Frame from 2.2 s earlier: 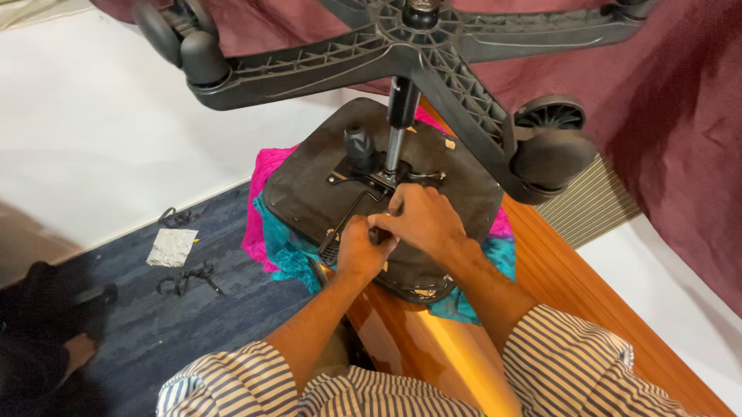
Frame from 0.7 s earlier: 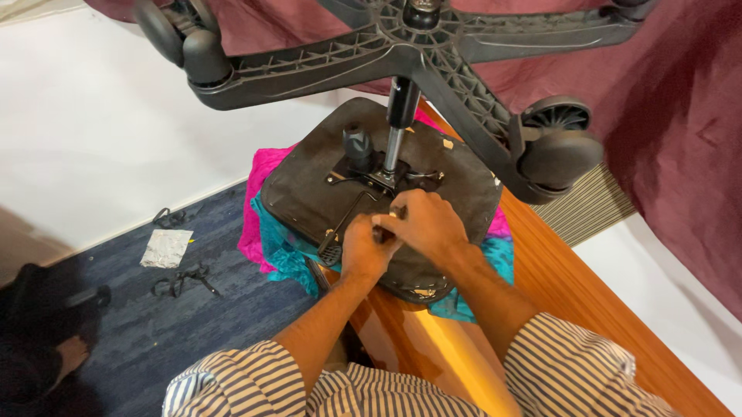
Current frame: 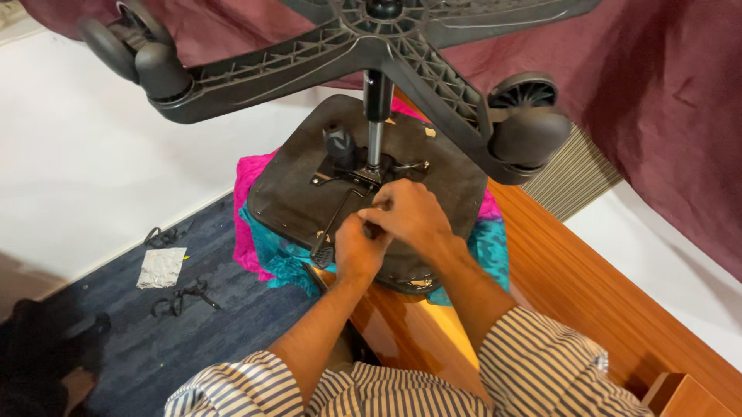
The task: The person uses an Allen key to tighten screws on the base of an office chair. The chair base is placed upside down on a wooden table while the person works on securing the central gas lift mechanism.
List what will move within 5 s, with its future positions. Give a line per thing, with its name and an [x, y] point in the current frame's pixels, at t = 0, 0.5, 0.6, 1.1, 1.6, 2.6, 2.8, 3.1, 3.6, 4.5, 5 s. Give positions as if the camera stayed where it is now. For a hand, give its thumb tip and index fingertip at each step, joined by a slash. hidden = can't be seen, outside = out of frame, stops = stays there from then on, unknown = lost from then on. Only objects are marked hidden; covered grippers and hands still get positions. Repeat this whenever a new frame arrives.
left hand: [392, 226]/[376, 222] [385, 225]/[373, 206] [387, 228]/[377, 216] [391, 226]/[381, 215] [385, 226]/[375, 214] [385, 224]/[377, 216] [387, 228]/[376, 214] [391, 229]/[378, 212] stops
right hand: [373, 219]/[383, 209] [361, 215]/[364, 193] [366, 221]/[356, 216] [370, 213]/[375, 206] [372, 209]/[383, 210] [365, 219]/[359, 207] [371, 215]/[380, 203] [377, 215]/[387, 208] [368, 219]/[362, 200] [375, 213]/[386, 208] [374, 219]/[373, 202]

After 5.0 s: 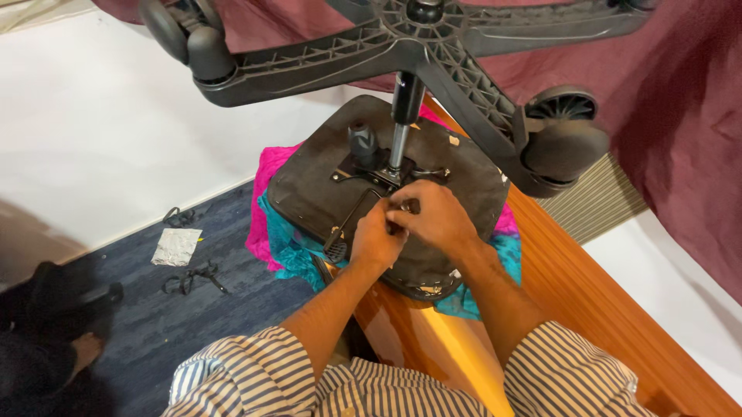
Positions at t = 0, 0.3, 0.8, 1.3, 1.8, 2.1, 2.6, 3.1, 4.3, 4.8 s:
left hand: [407, 225]/[398, 206] [408, 227]/[396, 207] [410, 226]/[400, 201] [415, 229]/[406, 211] [418, 231]/[405, 220] [415, 233]/[405, 210] [406, 229]/[396, 209] [408, 227]/[396, 204] [407, 225]/[392, 204] [403, 227]/[391, 209]
right hand: [394, 217]/[395, 201] [394, 214]/[405, 211] [397, 215]/[388, 202] [398, 218]/[399, 206] [398, 215]/[412, 215] [396, 221]/[405, 210] [392, 212]/[398, 203] [387, 216]/[377, 201] [387, 218]/[390, 203] [380, 212]/[391, 205]

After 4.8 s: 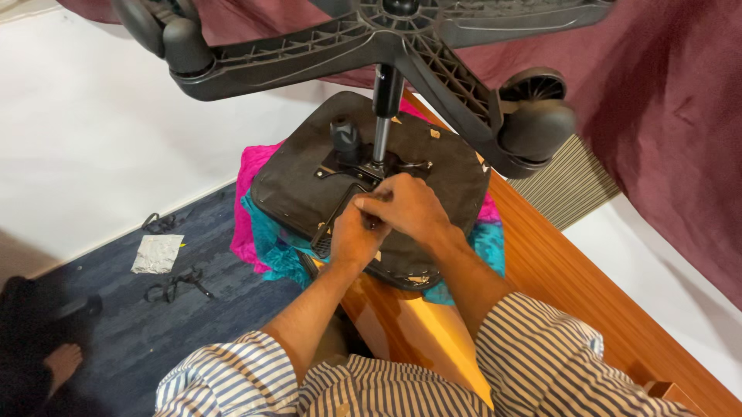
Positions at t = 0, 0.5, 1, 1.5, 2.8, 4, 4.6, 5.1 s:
black Allen key tool: [373, 214] [374, 214] [376, 212] [371, 211] [375, 211] [389, 211] [384, 206] [387, 202]
left hand: [389, 223]/[378, 205] [391, 221]/[383, 208] [388, 223]/[383, 205] [384, 220]/[382, 205] [394, 221]/[380, 210] [405, 218]/[398, 209] [400, 215]/[388, 207] [400, 214]/[386, 194]
right hand: [367, 207]/[377, 201] [372, 200]/[394, 201] [385, 212]/[383, 195] [366, 201]/[387, 205] [377, 202]/[393, 201] [373, 205]/[369, 193] [385, 194]/[388, 193] [382, 207]/[384, 188]

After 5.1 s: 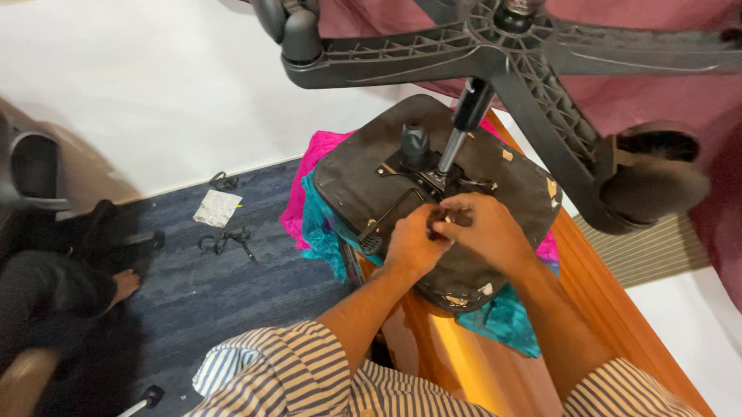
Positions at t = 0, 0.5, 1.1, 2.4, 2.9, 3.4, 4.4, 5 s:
black Allen key tool: [442, 222] [441, 224] [438, 219] [437, 218] [433, 220] [424, 221] [430, 231] [419, 227]
left hand: [451, 237]/[442, 213] [449, 236]/[432, 194] [450, 234]/[429, 192] [443, 230]/[433, 196] [445, 236]/[428, 195] [440, 235]/[424, 205] [443, 244]/[441, 226] [434, 240]/[428, 224]
right hand: [437, 227]/[443, 207] [439, 231]/[433, 217] [437, 222]/[445, 206] [439, 224]/[428, 205] [431, 221]/[439, 211] [429, 220]/[442, 211] [439, 231]/[435, 216] [421, 217]/[439, 212]

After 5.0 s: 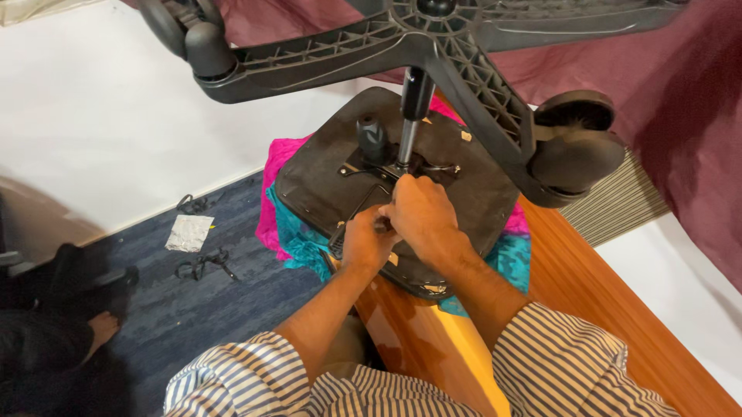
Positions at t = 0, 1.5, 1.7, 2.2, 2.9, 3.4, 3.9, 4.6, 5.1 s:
black Allen key tool: [385, 220] [395, 223] [397, 219] [398, 218] [400, 216] [397, 226] stops
left hand: [403, 229]/[395, 215] [413, 232]/[406, 216] [414, 231]/[403, 220] [412, 228]/[399, 208] [412, 228]/[396, 193] [413, 237]/[401, 202] [412, 239]/[402, 220] [410, 244]/[401, 233] [409, 235]/[404, 211]
right hand: [383, 210]/[401, 201] [396, 214]/[404, 209] [391, 209]/[402, 205] [390, 218]/[384, 201] [394, 222]/[397, 199] [391, 230]/[392, 211] [392, 221]/[408, 219] [393, 224]/[411, 224] [388, 232]/[390, 207]

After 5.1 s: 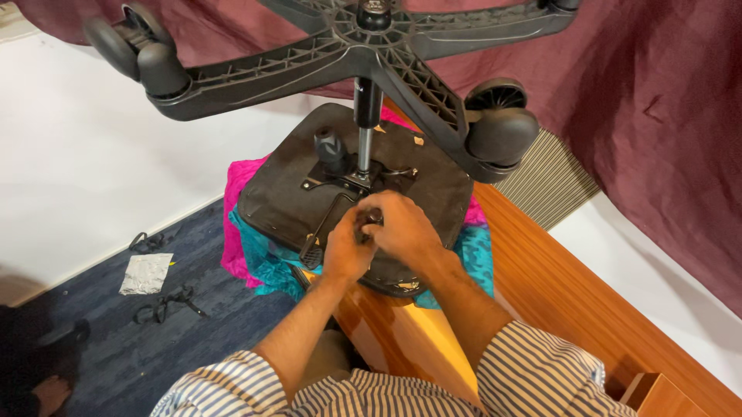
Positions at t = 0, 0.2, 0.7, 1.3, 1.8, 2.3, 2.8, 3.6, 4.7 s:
left hand: [379, 229]/[371, 207] [384, 238]/[372, 232] [376, 233]/[368, 211] [378, 242]/[369, 227] [377, 235]/[373, 213] [381, 236]/[367, 232] [380, 236]/[376, 214] [381, 233]/[372, 212] [384, 237]/[371, 229]
right hand: [359, 226]/[357, 203] [362, 225]/[381, 221] [357, 230]/[358, 210] [365, 224]/[383, 218] [360, 229]/[356, 212] [363, 221]/[380, 217] [364, 218]/[359, 200] [361, 227]/[365, 212] [358, 219]/[367, 207]

